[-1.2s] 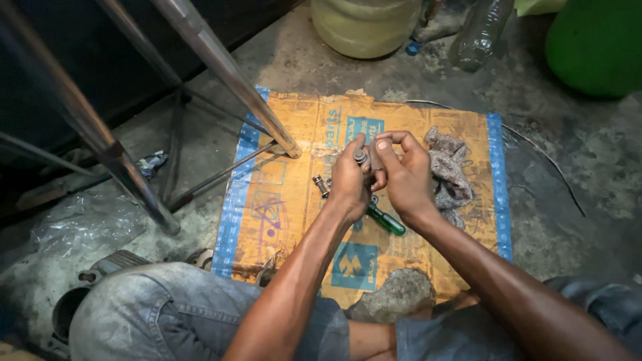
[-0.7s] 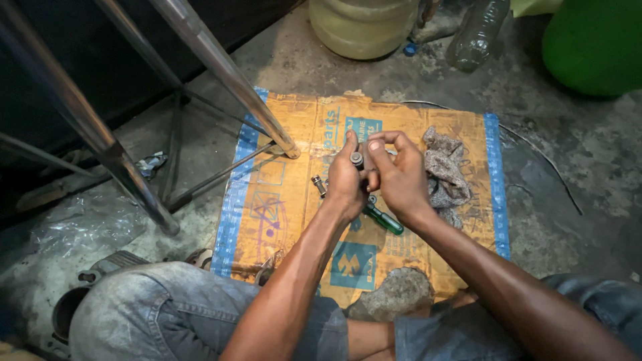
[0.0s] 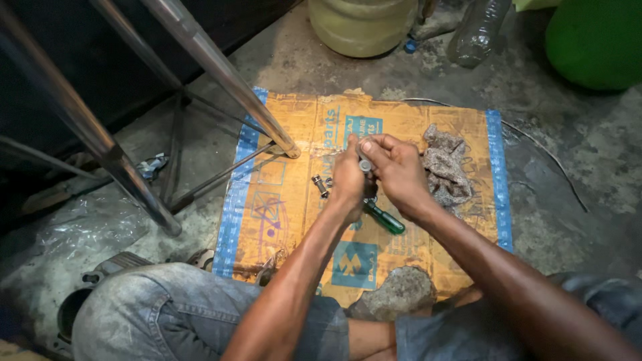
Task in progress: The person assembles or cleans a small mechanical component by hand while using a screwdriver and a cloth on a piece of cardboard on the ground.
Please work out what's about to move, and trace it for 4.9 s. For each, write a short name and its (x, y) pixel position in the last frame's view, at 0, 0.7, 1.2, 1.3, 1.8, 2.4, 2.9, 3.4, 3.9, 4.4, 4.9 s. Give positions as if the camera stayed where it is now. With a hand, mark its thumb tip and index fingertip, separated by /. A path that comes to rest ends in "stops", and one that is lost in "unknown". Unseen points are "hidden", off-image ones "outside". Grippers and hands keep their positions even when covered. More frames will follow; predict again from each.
left hand: (349, 134)/(371, 154) (346, 129)/(364, 144) (363, 147)/(362, 138) (366, 146)/(363, 138) (373, 146)/(364, 138) (371, 145)/(361, 138) (370, 140)/(361, 137) (369, 144)/(361, 136) (372, 153)/(363, 144) (368, 145)/(360, 140) (371, 147)/(363, 142)
right hand: (366, 148)/(359, 151) (367, 153)/(363, 157) (373, 151)/(373, 151) (376, 150)/(373, 151) (398, 161)/(367, 153) (398, 159)/(368, 153) (394, 147)/(376, 143) (396, 159)/(372, 148) (389, 164)/(369, 158) (396, 153)/(375, 152) (396, 155)/(372, 151)

